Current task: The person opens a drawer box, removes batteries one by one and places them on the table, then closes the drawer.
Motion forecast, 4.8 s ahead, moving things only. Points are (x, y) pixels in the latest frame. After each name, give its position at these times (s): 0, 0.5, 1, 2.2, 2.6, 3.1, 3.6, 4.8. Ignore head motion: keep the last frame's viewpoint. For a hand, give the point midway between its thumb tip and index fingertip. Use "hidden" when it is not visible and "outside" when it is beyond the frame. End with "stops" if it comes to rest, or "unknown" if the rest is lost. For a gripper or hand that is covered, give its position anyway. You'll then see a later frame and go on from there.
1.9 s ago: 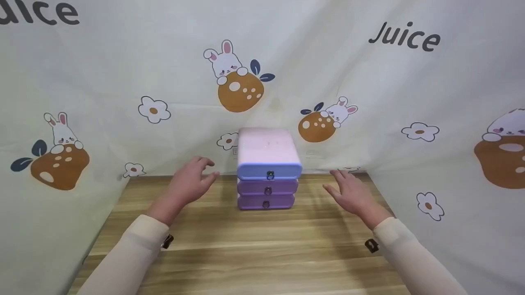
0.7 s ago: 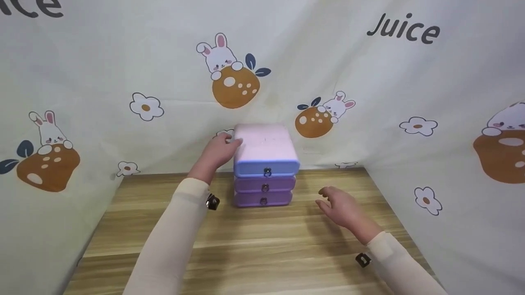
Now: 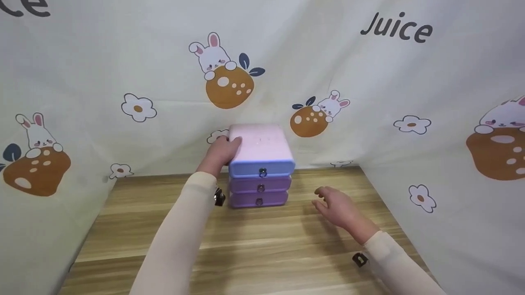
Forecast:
right hand: (311, 200) (296, 198) (266, 189) (258, 183) (260, 182) (259, 182) (258, 186) (258, 197)

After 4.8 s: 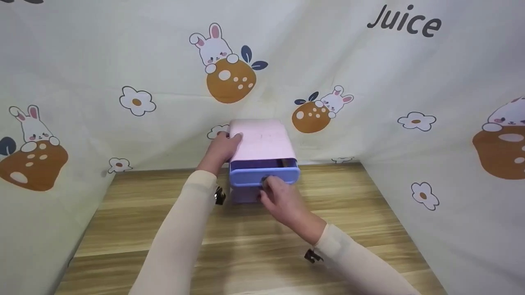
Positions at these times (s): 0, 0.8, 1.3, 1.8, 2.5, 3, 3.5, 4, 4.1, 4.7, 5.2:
blue plastic drawer: (260, 174) (261, 180) (262, 182) (263, 184) (264, 188) (265, 190) stops
right hand: (260, 193) (262, 201) (264, 204) (265, 206) (266, 212) (267, 215) (269, 218) (270, 220) (271, 221) (273, 215) (272, 183)

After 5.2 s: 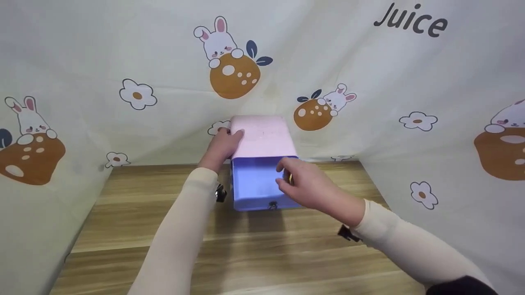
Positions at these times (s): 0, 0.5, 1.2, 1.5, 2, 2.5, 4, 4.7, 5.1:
black battery: (291, 180) (291, 180) (291, 180) (291, 180) (282, 188) (284, 189) hidden hidden hidden
right hand: (275, 180) (276, 172) (279, 177) (278, 178) (279, 182) (281, 184) (289, 163) (304, 150) (306, 148)

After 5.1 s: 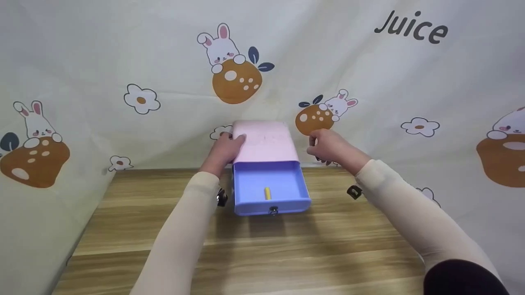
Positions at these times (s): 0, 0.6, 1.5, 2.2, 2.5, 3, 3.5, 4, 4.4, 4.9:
right hand: (307, 153) (306, 153) (304, 157) (302, 163) (302, 166) (300, 166) (299, 169) (299, 171) (299, 173) (299, 177)

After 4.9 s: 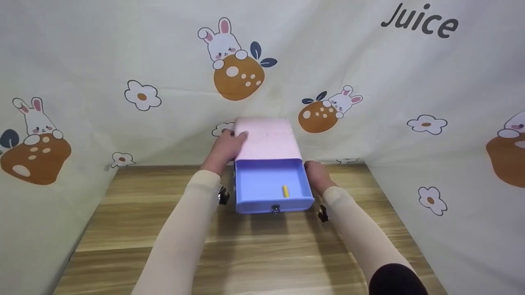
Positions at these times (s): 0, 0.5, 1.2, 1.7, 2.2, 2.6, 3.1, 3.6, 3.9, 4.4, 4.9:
right hand: (301, 174) (301, 177) (298, 176) (299, 177) (304, 178) (306, 173) (307, 158) (294, 157) (285, 167) (277, 179) (280, 189)

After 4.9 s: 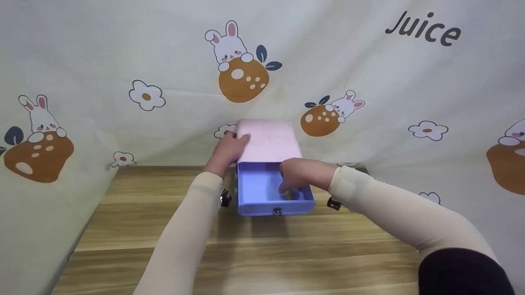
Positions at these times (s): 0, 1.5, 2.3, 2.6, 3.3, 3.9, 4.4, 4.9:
yellow battery: (288, 194) (289, 195) (282, 181) (285, 175) (299, 163) (309, 155) (314, 151) hidden
right hand: (283, 191) (286, 194) (282, 188) (284, 182) (297, 169) (306, 161) (311, 156) (316, 152)

